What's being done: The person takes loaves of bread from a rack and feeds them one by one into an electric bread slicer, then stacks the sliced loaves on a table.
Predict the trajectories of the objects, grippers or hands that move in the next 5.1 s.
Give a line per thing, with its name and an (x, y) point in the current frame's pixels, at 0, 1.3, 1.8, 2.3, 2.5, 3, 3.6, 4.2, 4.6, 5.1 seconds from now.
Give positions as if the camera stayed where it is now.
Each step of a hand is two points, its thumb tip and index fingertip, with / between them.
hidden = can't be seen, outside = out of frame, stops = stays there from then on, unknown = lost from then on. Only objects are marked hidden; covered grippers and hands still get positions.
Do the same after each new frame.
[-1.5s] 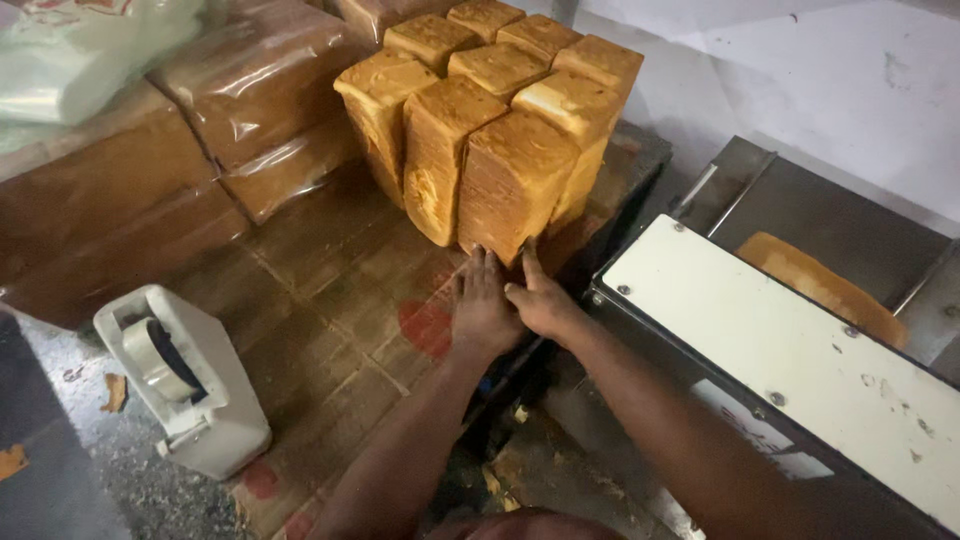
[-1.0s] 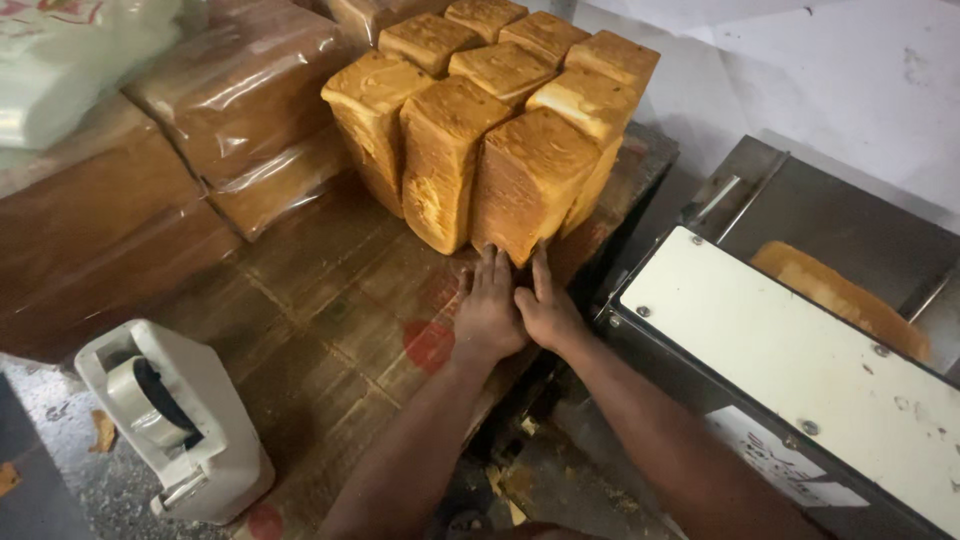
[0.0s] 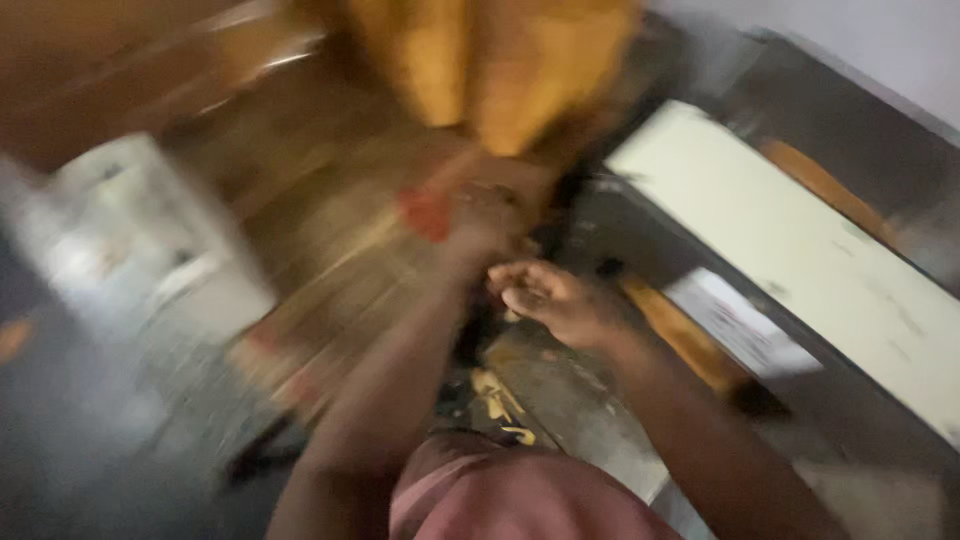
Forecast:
left hand: (517, 246)/(514, 223) outside outside outside outside outside outside outside outside outside
right hand: (508, 291)/(495, 278) outside outside outside outside outside outside outside outside outside

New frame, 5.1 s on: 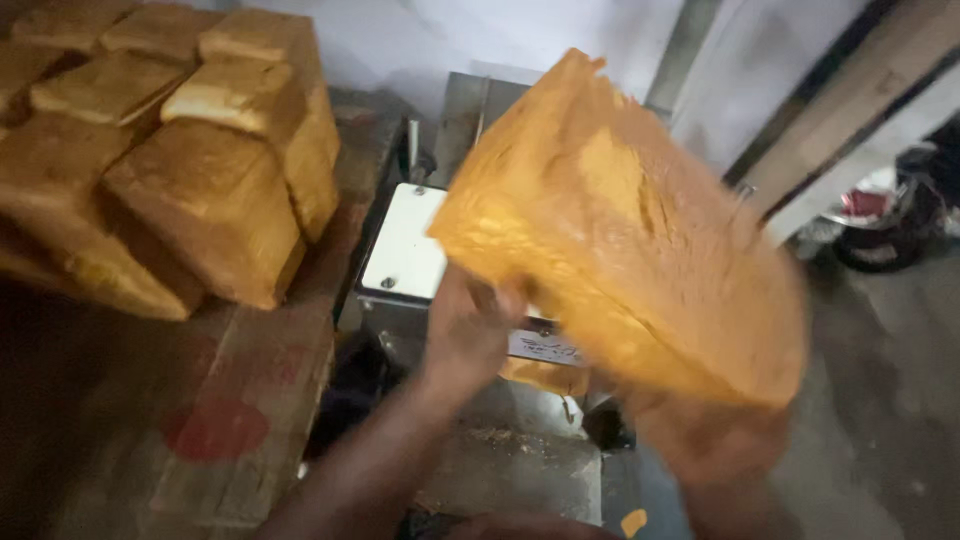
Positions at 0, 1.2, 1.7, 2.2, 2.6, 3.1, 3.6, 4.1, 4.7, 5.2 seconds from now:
golden bread loaf: (622, 240) (569, 158) (568, 155) (573, 158) (566, 160) (563, 165) (564, 163) (563, 165) stops
left hand: (523, 287)/(510, 227) (538, 132)/(520, 137) (522, 145)/(509, 144) (545, 129)/(535, 96) (550, 128)/(530, 98) (550, 132)/(529, 120) (549, 129)/(530, 110) (547, 129)/(527, 119) (523, 192)/(514, 192) (480, 378)/(451, 350)
right hand: (776, 361)/(717, 264) (611, 150)/(609, 153) (614, 153)/(633, 137) (610, 156)/(623, 159) (604, 157)/(609, 108) (609, 143)/(605, 112) (609, 127)/(605, 118) (605, 125)/(603, 117) (686, 329)/(654, 333) (598, 378)/(607, 362)

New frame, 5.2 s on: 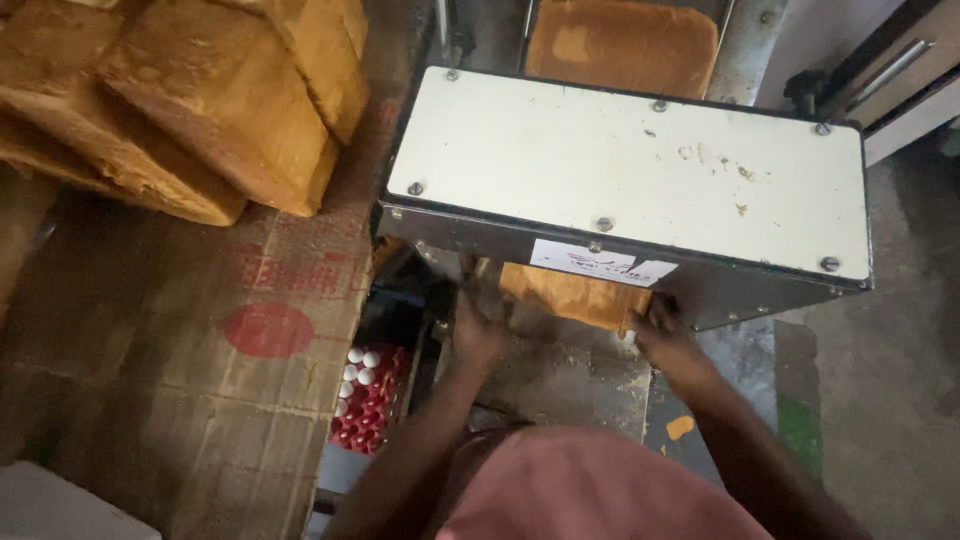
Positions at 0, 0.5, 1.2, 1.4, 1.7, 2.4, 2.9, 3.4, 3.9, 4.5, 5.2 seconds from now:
golden bread loaf: (574, 295) (577, 294) (583, 298) (581, 301) (570, 299) (573, 308) (574, 310) (574, 324) (525, 453) (92, 415) outside
left hand: (506, 303)/(476, 272) (524, 279)/(504, 265) (533, 268)/(530, 256) (533, 269)/(528, 260) (532, 274)/(531, 265) (540, 290)/(527, 266) (539, 292)/(531, 287) (537, 310)/(529, 304) (448, 418)/(448, 382) (48, 434)/(96, 387) (116, 393)/(63, 384)
right hand: (635, 314)/(649, 293) (620, 313)/(631, 282) (613, 296)/(615, 285) (609, 299)/(619, 288) (608, 303)/(619, 291) (608, 315)/(613, 302) (607, 323)/(613, 312) (606, 334)/(603, 317) (594, 468)/(612, 385) outside/(43, 443) (214, 418)/(134, 368)

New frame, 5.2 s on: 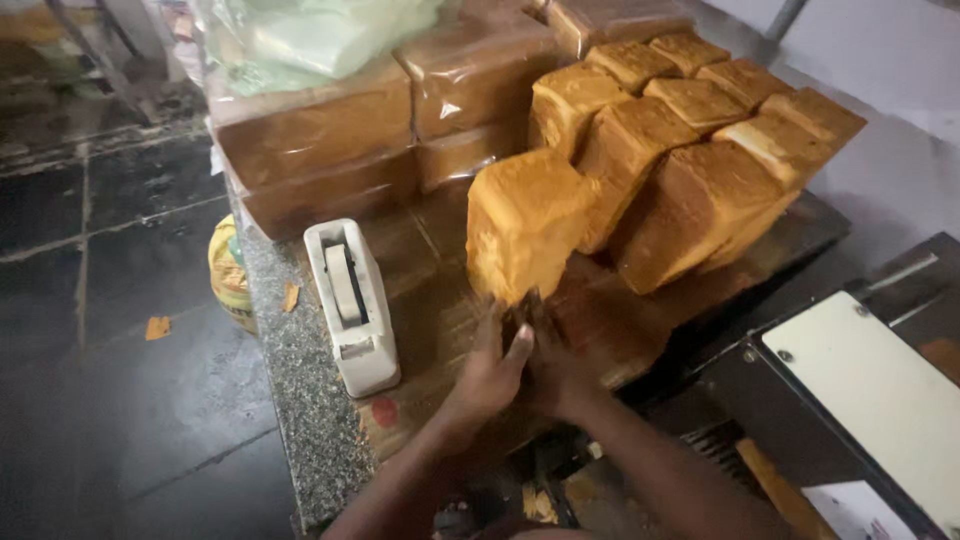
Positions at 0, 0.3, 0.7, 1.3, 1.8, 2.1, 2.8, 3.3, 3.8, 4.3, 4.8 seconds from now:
golden bread loaf: (525, 225) (508, 166) (490, 115) (490, 137) stops
left hand: (525, 330)/(495, 296) (546, 272)/(503, 238) (539, 221)/(487, 193) (525, 268)/(506, 259) outside outside outside outside outside outside outside
right hand: (509, 387)/(510, 318) (504, 299)/(501, 250) (509, 250)/(504, 223) (513, 226)/(508, 216) (393, 464)/(379, 434) outside outside outside outside outside outside

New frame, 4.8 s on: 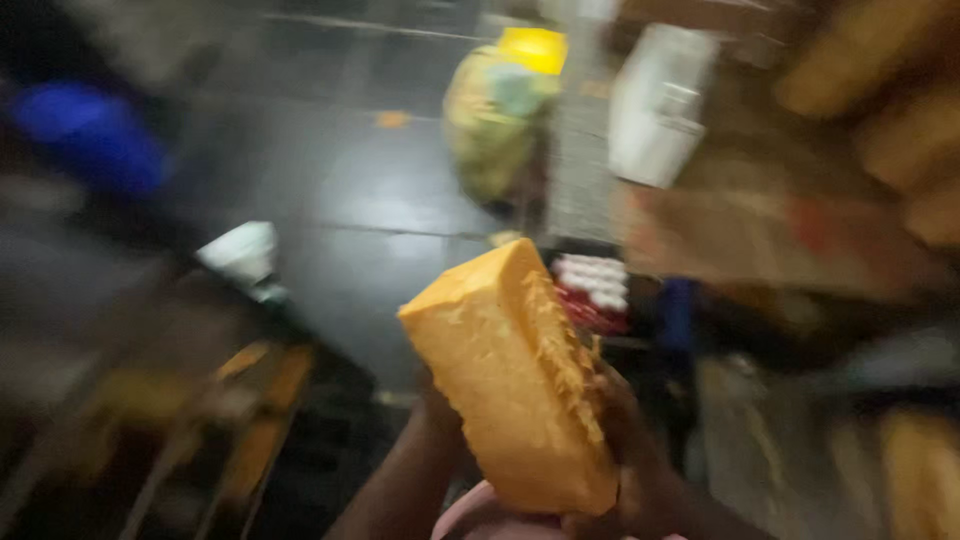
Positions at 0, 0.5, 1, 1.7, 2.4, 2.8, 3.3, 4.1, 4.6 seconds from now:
golden bread loaf: (513, 375) (878, 272) (852, 153) hidden hidden hidden hidden (903, 47) (903, 47)
golden bread loaf: hidden hidden hidden hidden hidden (282, 348) (374, 376) (741, 191) (797, 137)
left hand: (433, 315)/(481, 297) (719, 240)/(724, 222) (653, 253)/(643, 248) (333, 369)/(319, 377) (318, 359)/(306, 364) (292, 363)/(294, 368) (457, 395)/(440, 405) (650, 214)/(653, 199) (718, 180)/(711, 172)
right hand: (561, 516)/(580, 394) (732, 411)/(829, 366) (764, 258)/(849, 185) (351, 350)/(336, 342) (343, 332)/(327, 331) (319, 342)/(316, 330) (417, 341)/(425, 314) (704, 332)/(730, 256) (754, 263)/(764, 218)

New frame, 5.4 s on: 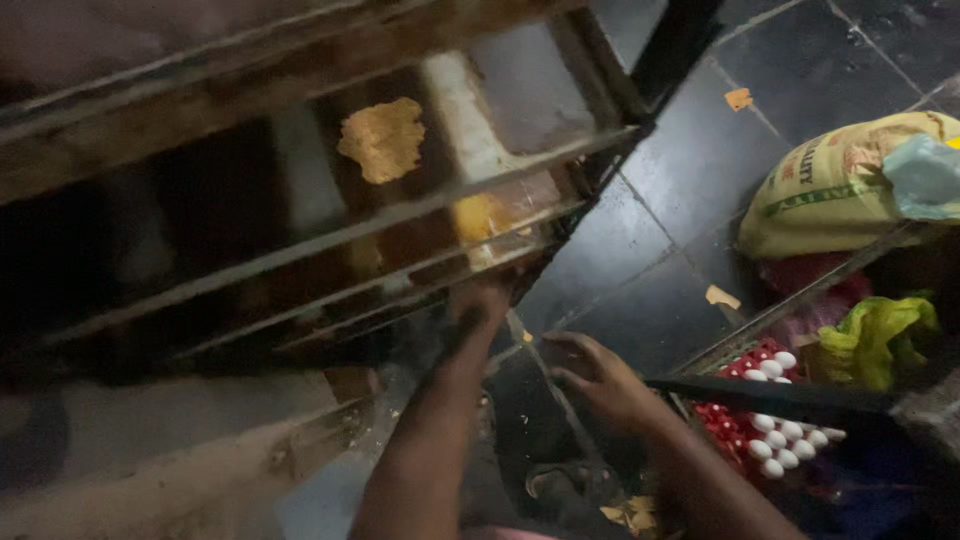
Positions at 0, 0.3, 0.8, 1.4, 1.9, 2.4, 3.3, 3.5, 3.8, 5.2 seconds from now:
golden bread loaf: hidden hidden (521, 297) outside outside outside stops
left hand: (504, 274)/(477, 270) (493, 272)/(477, 269) (523, 337)/(513, 328) (614, 418)/(672, 464) outside outside/(926, 529) (450, 253)/(418, 254) (455, 277)/(425, 273) (428, 269)/(412, 269) outside
right hand: (555, 371)/(547, 338) (530, 307)/(546, 276) (546, 315)/(555, 288) outside outside outside (522, 400)/(508, 367) (495, 301)/(496, 260) (446, 275)/(447, 262) outside

